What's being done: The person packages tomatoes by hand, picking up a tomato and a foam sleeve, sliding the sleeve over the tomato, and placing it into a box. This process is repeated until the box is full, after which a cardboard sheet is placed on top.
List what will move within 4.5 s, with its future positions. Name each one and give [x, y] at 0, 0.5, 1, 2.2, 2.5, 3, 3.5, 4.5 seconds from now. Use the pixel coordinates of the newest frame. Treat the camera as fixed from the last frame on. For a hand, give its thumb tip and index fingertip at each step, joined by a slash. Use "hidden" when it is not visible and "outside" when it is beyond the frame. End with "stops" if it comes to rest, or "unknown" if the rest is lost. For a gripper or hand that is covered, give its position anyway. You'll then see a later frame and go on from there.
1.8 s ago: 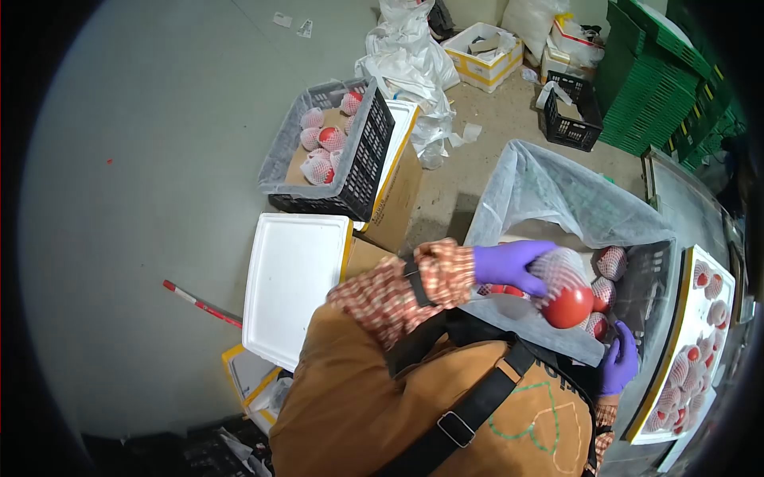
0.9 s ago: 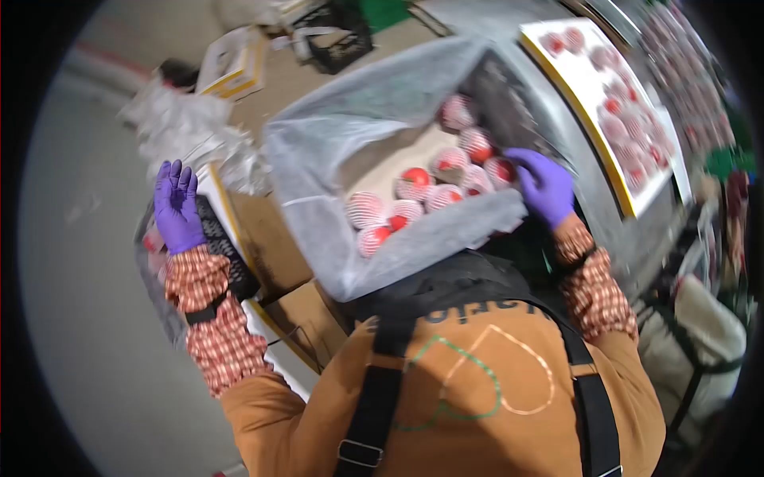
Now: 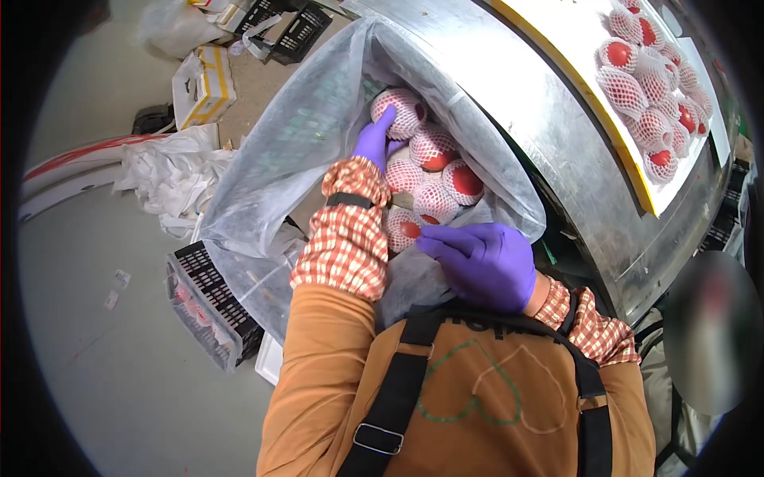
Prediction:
tomato in foam net: [399, 113] [287, 223] [215, 341] hidden hidden [223, 346] stops
tomato in foam net: [433, 148] [433, 148] [433, 148] [438, 145] [409, 147] [217, 335] [184, 340] hidden
white foam net sleeve: [458, 182] [458, 182] [458, 182] [458, 182] [458, 182] [458, 182] [458, 182] [458, 166]
left hand: [390, 106]/[396, 111] [233, 259]/[262, 225] [211, 354]/[208, 350] [440, 165]/[423, 126] [413, 164]/[404, 126] [218, 355]/[206, 316] [188, 339]/[187, 339] [478, 199]/[465, 161]
right hand: [452, 264]/[431, 244] [442, 258]/[416, 241] [453, 232]/[433, 215] [463, 267]/[436, 260] [456, 269]/[428, 259] [457, 256]/[424, 243] [469, 223]/[444, 209] [523, 237]/[503, 202]

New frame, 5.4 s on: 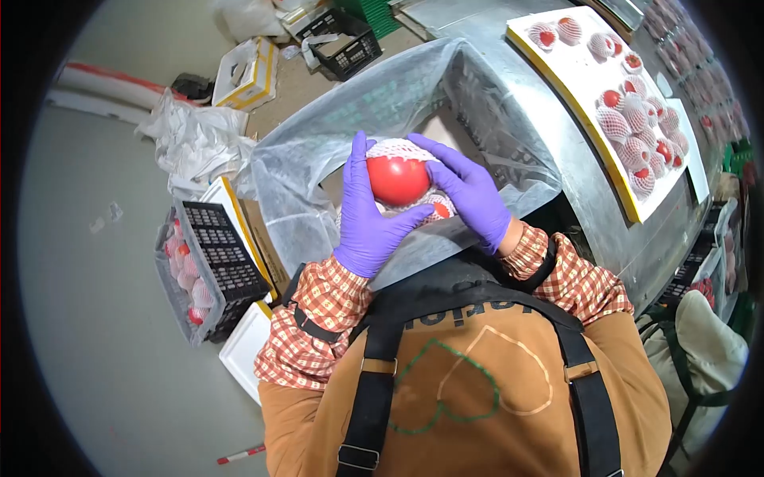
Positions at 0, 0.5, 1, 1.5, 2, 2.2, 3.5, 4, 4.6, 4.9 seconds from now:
red tomato: [398, 176] [344, 210] [356, 215] [332, 239] [367, 240] [366, 234] [246, 308] [181, 317] hidden hidden
white foam net sleeve: [399, 150] [408, 209] [446, 200] [438, 161] [374, 195] [370, 187] [240, 308] [178, 316] hidden hidden
left hand: [432, 206]/[367, 134] [298, 208]/[346, 177] [307, 205]/[363, 186] [290, 222]/[365, 195] [323, 217]/[389, 211] [321, 221]/[381, 205] [281, 299]/[235, 283] [216, 289]/[186, 290] [186, 250]/[180, 240] [314, 206]/[318, 177]
right hand: [426, 169]/[419, 133] [437, 199]/[417, 189] [468, 174]/[428, 152] [446, 179]/[430, 151] [376, 218]/[362, 198] [376, 198]/[366, 187] [289, 303]/[270, 234] [308, 237]/[301, 203] [471, 179]/[464, 155] [484, 175]/[471, 154]

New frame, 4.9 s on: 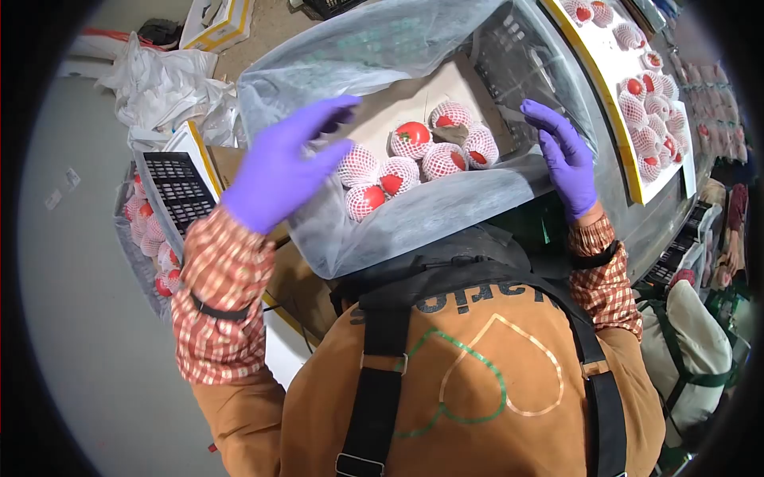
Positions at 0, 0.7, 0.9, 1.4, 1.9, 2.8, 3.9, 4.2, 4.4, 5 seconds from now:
tomato in foam net: [451, 120] [450, 120] [451, 119] [483, 84] [464, 118] [420, 116] [171, 264] hidden hidden hidden
left hand: [341, 148]/[346, 109] [465, 129]/[432, 95] [463, 129]/[439, 98] [488, 82]/[465, 67] [495, 144]/[439, 90] [441, 143]/[387, 90] [179, 269]/[178, 272] [165, 198]/[165, 180] [361, 117]/[371, 83] [488, 165]/[487, 133]
right hand: [541, 137]/[530, 111] [568, 143]/[559, 124] [567, 145]/[557, 126] [523, 140]/[544, 74] [495, 100]/[474, 75] [468, 150]/[439, 109] [469, 154]/[450, 142] [541, 125]/[527, 106] [558, 137]/[547, 117] [573, 141]/[561, 122]

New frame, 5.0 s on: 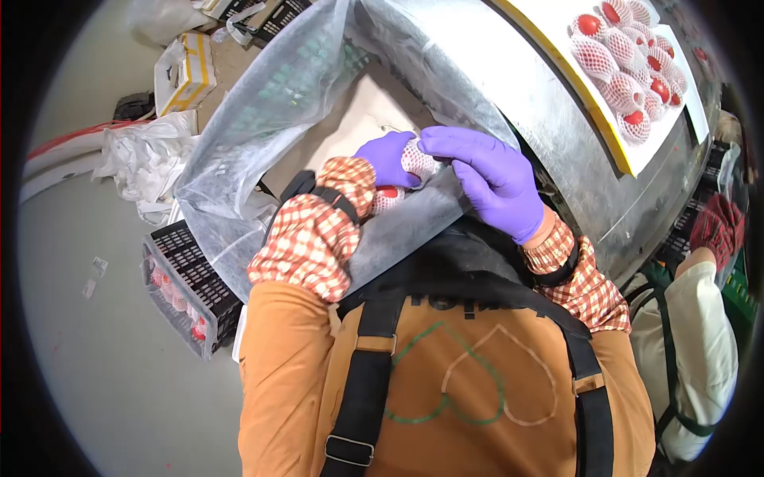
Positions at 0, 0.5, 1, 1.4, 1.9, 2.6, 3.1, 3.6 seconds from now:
tomato in foam net: [420, 160] [233, 241] [211, 298] [212, 321] [178, 331] [204, 332] hidden hidden
left hand: [419, 186]/[418, 145] [194, 232]/[262, 210] [197, 323]/[204, 280] [211, 328]/[206, 318] [180, 323]/[173, 341] [209, 315]/[199, 316] [150, 268]/[142, 252] [315, 219]/[310, 195]
right hand: [462, 162]/[435, 145] [429, 178]/[403, 163] [429, 170]/[411, 156] [455, 143]/[443, 135] [462, 139]/[457, 128] [483, 127]/[478, 119] [428, 154]/[415, 139] [422, 183]/[407, 166]

